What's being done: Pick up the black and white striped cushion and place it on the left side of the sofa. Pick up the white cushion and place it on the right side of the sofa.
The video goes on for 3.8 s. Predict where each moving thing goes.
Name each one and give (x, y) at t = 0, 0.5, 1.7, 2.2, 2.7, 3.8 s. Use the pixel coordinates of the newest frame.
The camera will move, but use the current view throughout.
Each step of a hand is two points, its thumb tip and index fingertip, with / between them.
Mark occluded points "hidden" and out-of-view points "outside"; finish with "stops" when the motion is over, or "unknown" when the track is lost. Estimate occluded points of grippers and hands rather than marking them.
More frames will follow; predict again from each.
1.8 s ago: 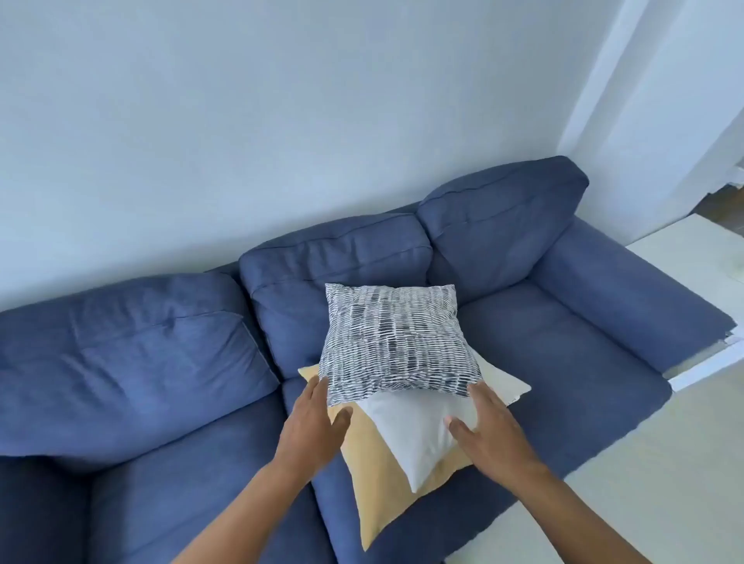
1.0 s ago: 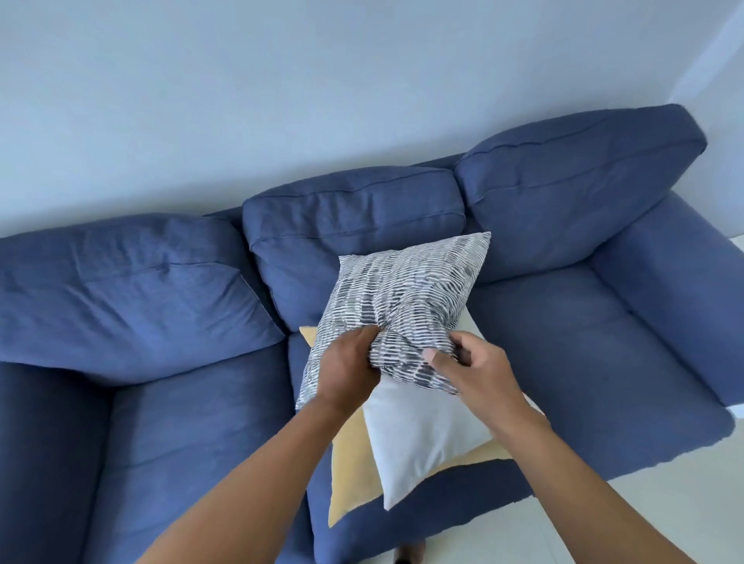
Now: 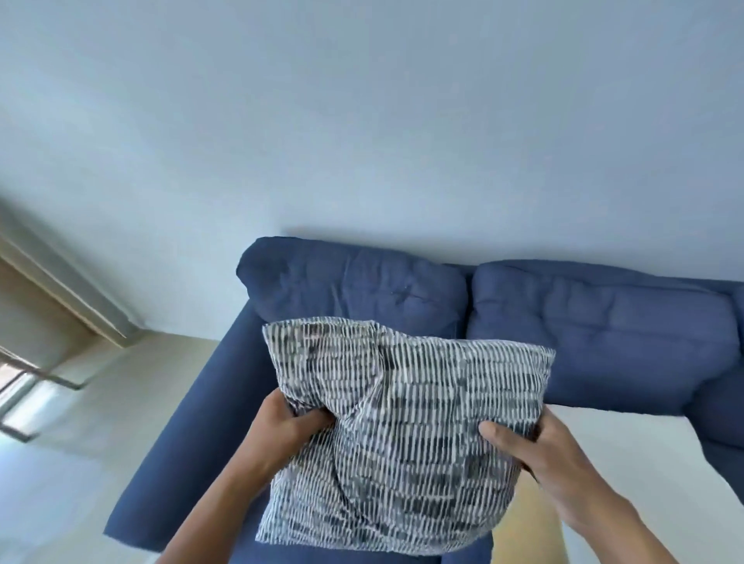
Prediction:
black and white striped cushion: (405, 436) (335, 396) (346, 372) stops
left hand: (336, 415)/(335, 400) (272, 378)/(272, 367) (319, 375)/(316, 361) (369, 410)/(370, 387) (480, 529)/(472, 473) (616, 513)/(588, 460)
right hand: (477, 431)/(485, 404) (361, 386)/(365, 380) (381, 374)/(405, 370) (426, 437)/(465, 425) outside outside

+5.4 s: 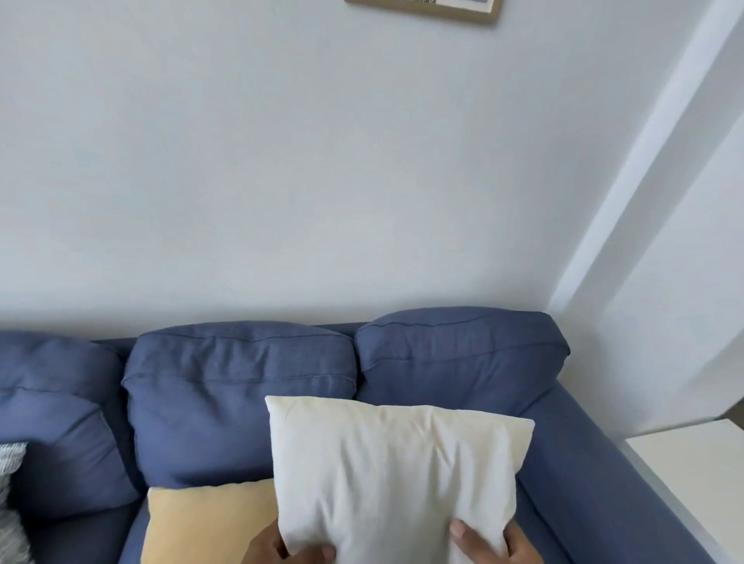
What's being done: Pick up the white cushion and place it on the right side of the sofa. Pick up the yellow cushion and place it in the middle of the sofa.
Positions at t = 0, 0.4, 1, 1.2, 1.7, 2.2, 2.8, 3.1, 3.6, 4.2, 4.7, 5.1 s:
white cushion: hidden hidden hidden (475, 440) (452, 427) stops
yellow cushion: (209, 529) (209, 529) (209, 529) (209, 529) (209, 529) (209, 529) (209, 529) (209, 529) (209, 529) (209, 529) outside outside

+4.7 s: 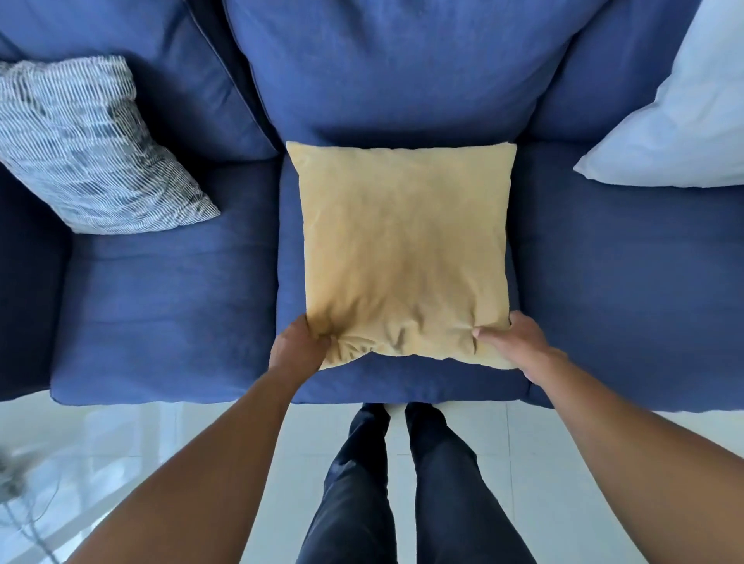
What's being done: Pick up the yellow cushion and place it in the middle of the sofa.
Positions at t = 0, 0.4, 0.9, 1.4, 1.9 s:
yellow cushion: (405, 250) (424, 283) (433, 245) (423, 222) (424, 125)
left hand: (328, 334)/(314, 329) (295, 282)/(289, 298) (317, 242)/(291, 213) (335, 204)/(324, 197) (330, 31)/(313, 68)
right hand: (477, 328)/(494, 327) (570, 264)/(573, 292) (608, 178)/(592, 180) (510, 184)/(518, 183) (531, 22)/(534, 72)

